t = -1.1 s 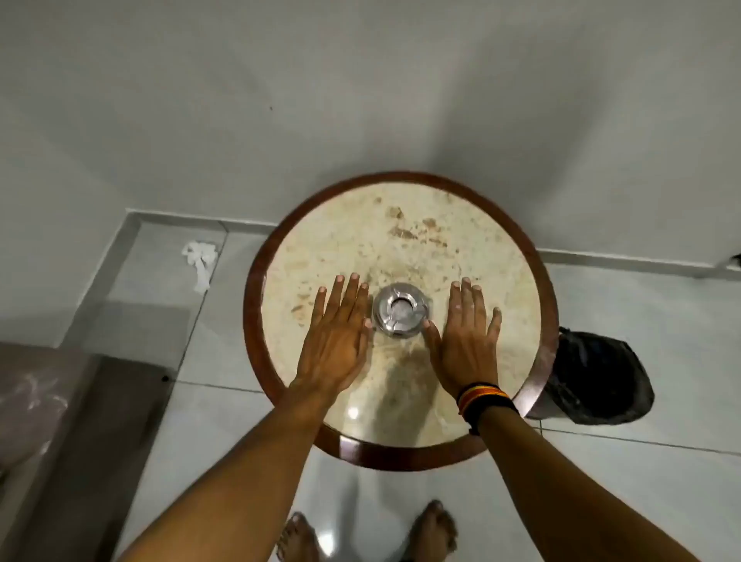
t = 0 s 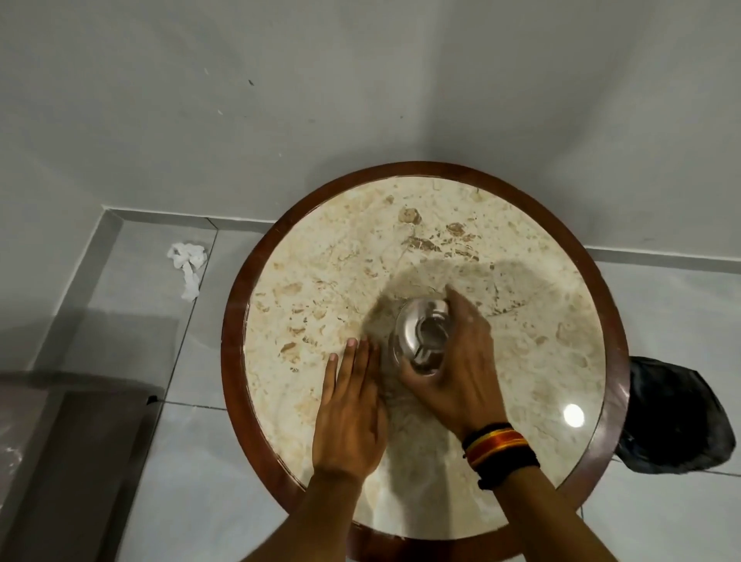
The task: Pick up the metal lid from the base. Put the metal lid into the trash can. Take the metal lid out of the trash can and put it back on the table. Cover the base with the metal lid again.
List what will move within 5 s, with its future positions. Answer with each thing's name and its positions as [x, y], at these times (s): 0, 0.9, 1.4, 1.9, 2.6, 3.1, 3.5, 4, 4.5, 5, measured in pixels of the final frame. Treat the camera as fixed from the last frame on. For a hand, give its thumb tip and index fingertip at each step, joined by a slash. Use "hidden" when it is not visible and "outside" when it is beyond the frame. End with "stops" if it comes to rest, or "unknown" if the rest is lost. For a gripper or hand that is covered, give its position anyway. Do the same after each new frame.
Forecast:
round metal lid with center hole: [426, 335] [448, 263] [448, 263] [448, 263] [448, 263] [448, 263] [448, 263] [431, 262] [446, 274] [414, 376]
shallow metal ashtray base: [411, 341] [424, 345] [711, 392] [664, 440] [675, 443] [503, 370] [423, 379] [417, 379] stops
left hand: [379, 391]/[371, 346] [376, 388]/[369, 344] [382, 389]/[377, 343] [443, 396]/[457, 354] [436, 391]/[451, 351] [381, 383]/[377, 342] [370, 379]/[365, 339] stops
right hand: [396, 356]/[448, 289] [430, 398]/[424, 381] [724, 420]/[712, 414] [669, 456]/[666, 451] [673, 452]/[665, 448] [523, 423]/[519, 407] [447, 429]/[443, 397] [421, 291]/[446, 238] [422, 304]/[456, 249] [404, 416]/[407, 337]

